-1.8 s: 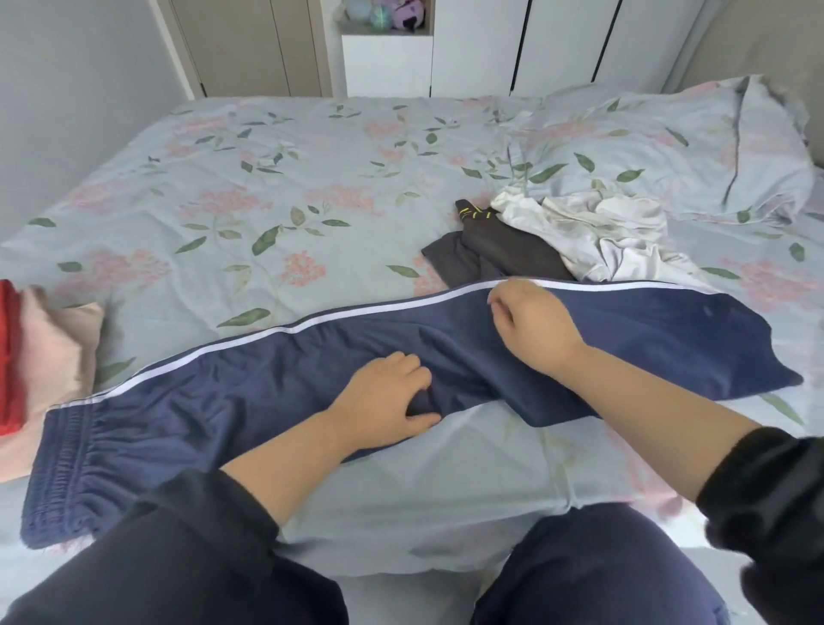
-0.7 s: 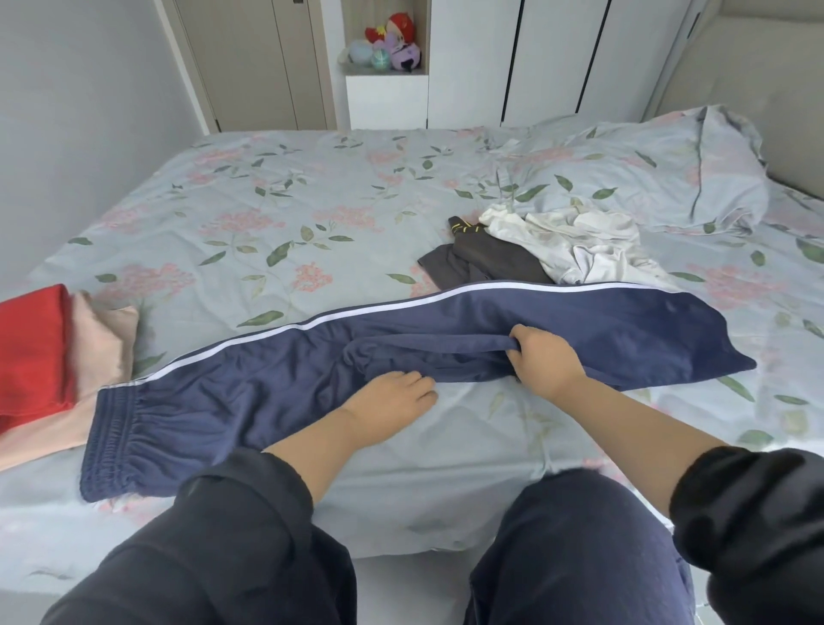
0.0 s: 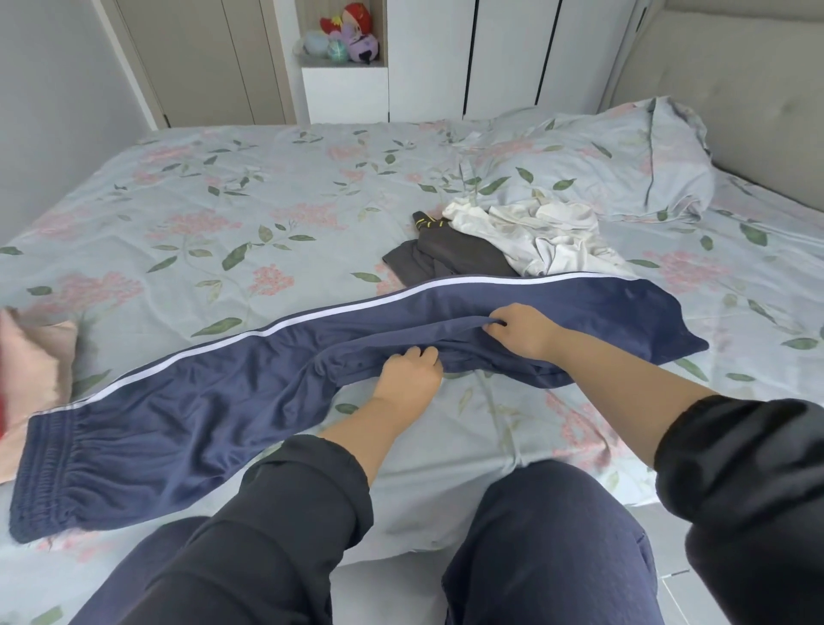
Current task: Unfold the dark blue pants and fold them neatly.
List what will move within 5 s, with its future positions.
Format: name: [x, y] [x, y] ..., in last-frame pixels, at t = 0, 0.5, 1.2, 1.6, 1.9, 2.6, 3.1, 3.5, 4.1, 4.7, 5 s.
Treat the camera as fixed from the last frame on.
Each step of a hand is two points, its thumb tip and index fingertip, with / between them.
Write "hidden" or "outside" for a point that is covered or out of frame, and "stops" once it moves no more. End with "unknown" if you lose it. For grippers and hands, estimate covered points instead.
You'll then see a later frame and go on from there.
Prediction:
dark blue pants with white stripes: [386, 335] [390, 348] [399, 345] [393, 352] [381, 360] [379, 372] [377, 377] [390, 374] stops
left hand: [392, 422]/[411, 404] [401, 443]/[421, 433] [427, 420]/[431, 386] [270, 447]/[286, 383] [143, 459]/[170, 438] [235, 467]/[237, 464] [292, 388]/[293, 390] [348, 394]/[336, 360] [507, 383]/[504, 341] [506, 383]/[509, 337] [507, 383]/[516, 337]
right hand: [488, 321]/[501, 339] [488, 343]/[503, 357] [514, 407]/[503, 381] [417, 406]/[390, 365] [428, 393]/[403, 380] [413, 409]/[422, 415] [415, 378]/[411, 377] [447, 379]/[438, 345] [650, 324]/[672, 324] [662, 323]/[667, 320] [685, 311]/[707, 308]

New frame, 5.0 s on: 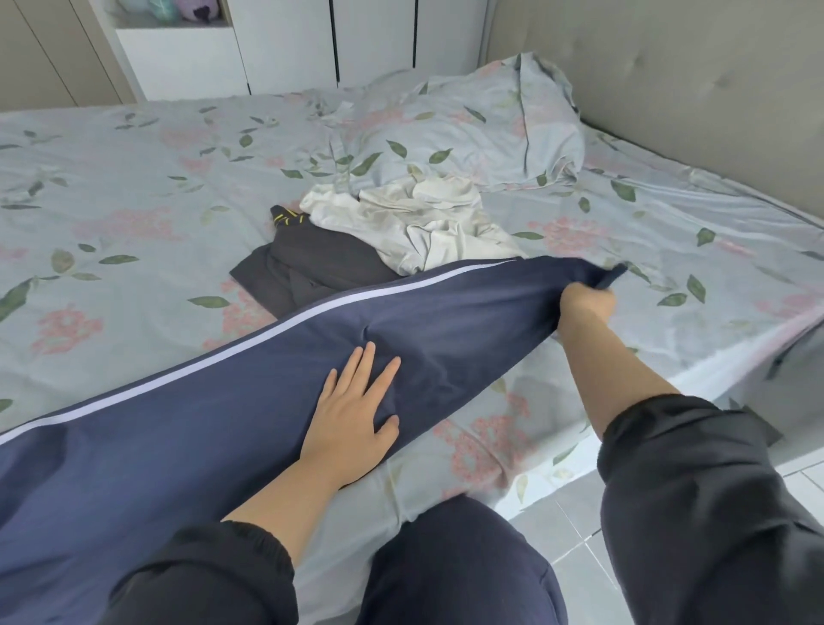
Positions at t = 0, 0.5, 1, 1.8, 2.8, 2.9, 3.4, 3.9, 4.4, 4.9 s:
dark blue pants with white stripes: [251, 432] [235, 436] [249, 430] [225, 445] [265, 414] [285, 411] [284, 405] [228, 400] [185, 515] [180, 506]
left hand: [391, 412]/[394, 354] [389, 406]/[387, 355] [194, 482]/[196, 435] outside [38, 494]/[47, 477] [18, 498]/[51, 473] [5, 570]/outside [5, 569]/[7, 559] [14, 577]/[27, 584] [8, 572]/[18, 583]
right hand: [568, 288]/[589, 280] [416, 324]/[413, 302] [273, 409]/[274, 370] [42, 551]/[37, 499] [191, 399]/[201, 407] [204, 397]/[212, 409] [167, 444]/[187, 429] outside outside/[1, 448] outside/[49, 379]

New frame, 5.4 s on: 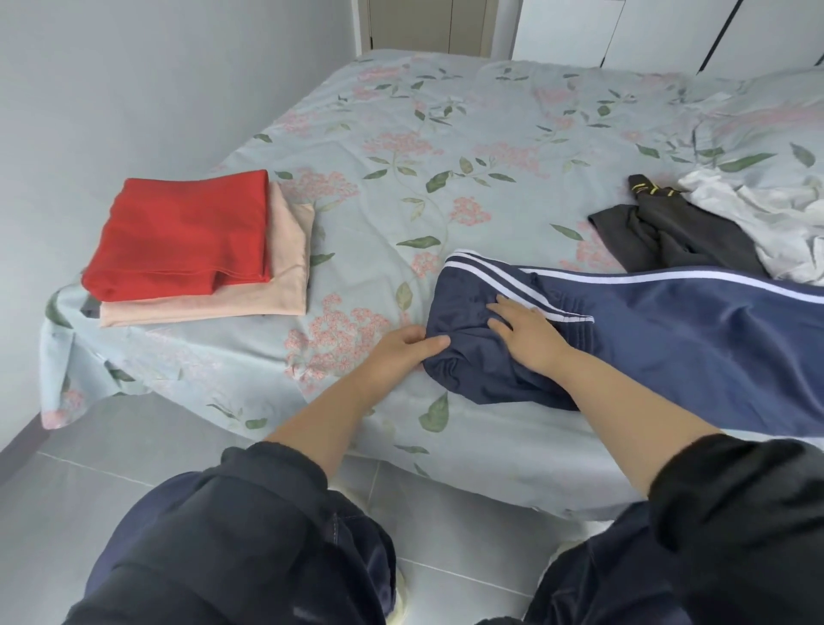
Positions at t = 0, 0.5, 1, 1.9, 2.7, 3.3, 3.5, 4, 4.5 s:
dark blue pants with white stripes: [631, 338] [642, 338] [644, 338] [655, 342] [672, 335] [677, 344] [668, 344] [668, 347] [536, 330]
left hand: [448, 340]/[449, 342] [434, 355]/[421, 363] [437, 362]/[434, 361] [462, 311]/[465, 310] [492, 339]/[492, 307] [512, 359]/[499, 313] [511, 359]/[499, 315] [469, 323]/[455, 321] [309, 288]/[310, 274]
right hand: [488, 319]/[485, 304] [503, 312]/[491, 309] [502, 311]/[494, 307] [506, 335]/[497, 316] [559, 307]/[561, 316] [547, 312]/[532, 308] [530, 327]/[533, 298] [555, 349]/[584, 322] [397, 325]/[424, 300]

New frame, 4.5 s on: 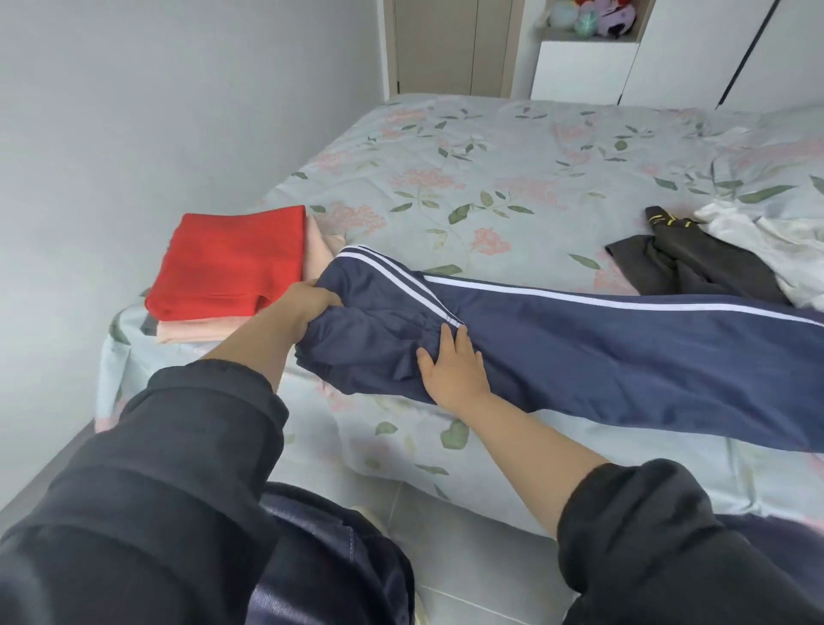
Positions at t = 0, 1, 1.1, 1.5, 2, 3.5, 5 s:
dark blue pants with white stripes: [554, 354] [617, 348] [600, 348] [625, 352] [613, 359] [452, 340] [565, 352]
left hand: [341, 312]/[342, 298] [498, 327]/[481, 299] [497, 343]/[465, 309] [476, 390]/[467, 363] [442, 415]/[440, 420] [346, 302]/[333, 294] [532, 362]/[524, 349]
right hand: [421, 347]/[447, 324] [588, 352]/[580, 349] [591, 362]/[585, 347] [540, 371]/[546, 345] [566, 416]/[551, 409] [428, 364]/[439, 335] [609, 364]/[603, 326]

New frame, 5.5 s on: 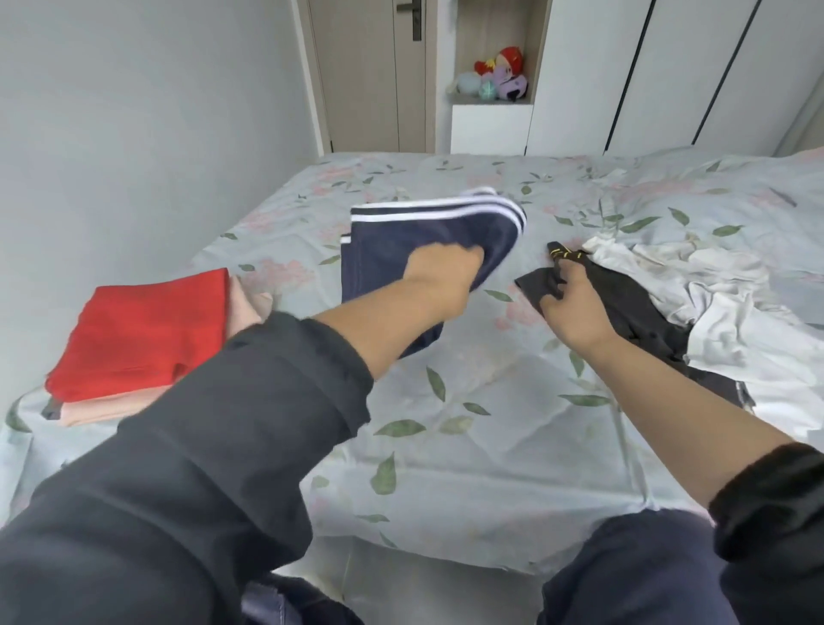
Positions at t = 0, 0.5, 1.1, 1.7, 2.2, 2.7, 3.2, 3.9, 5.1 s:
dark blue pants with white stripes: [406, 251] [443, 376] [439, 398] [442, 396] [444, 405] [442, 399] [466, 390] [451, 395] [432, 384]
left hand: [450, 286]/[467, 260] [448, 431]/[464, 412] [388, 377]/[379, 383] [355, 364]/[345, 351] [368, 369]/[374, 370] [376, 365]/[354, 366] [425, 347]/[425, 320] [419, 369]/[420, 342] [389, 440]/[408, 416]
right hand: [543, 293]/[561, 261] [502, 362]/[515, 354] [501, 371]/[498, 367] [481, 342]/[479, 344] [465, 357]/[457, 353] [447, 340]/[463, 343] [503, 343]/[491, 336] [482, 335]/[482, 314] [539, 407]/[506, 384]

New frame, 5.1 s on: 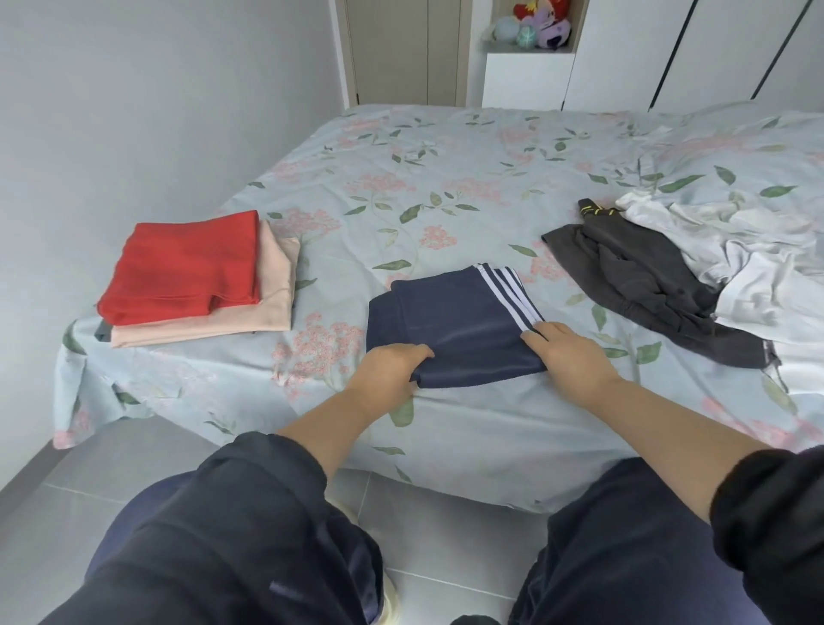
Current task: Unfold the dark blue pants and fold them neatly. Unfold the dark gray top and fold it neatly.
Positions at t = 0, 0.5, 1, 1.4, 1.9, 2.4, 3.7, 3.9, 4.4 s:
dark blue pants with white stripes: [453, 327] [362, 276] [197, 303] [208, 276] [212, 277] [223, 296] stops
dark gray top: [641, 277] [641, 277] [641, 277] [641, 277] [641, 277] [641, 277] [628, 262] [622, 264] [615, 267]
left hand: [409, 376]/[428, 356] [278, 242]/[284, 236] [87, 270]/[96, 253] [157, 232]/[147, 210] [185, 262]/[176, 242] [391, 260]/[385, 219] [532, 317]/[527, 288] [532, 315]/[525, 286] [516, 294]/[505, 277]
right hand: [557, 355]/[526, 332] [437, 224]/[430, 208] [251, 207]/[254, 191] [225, 201]/[243, 178] [233, 268]/[239, 247] [417, 256]/[426, 225] [628, 338]/[620, 324] [587, 328]/[597, 305] [622, 322]/[601, 316]

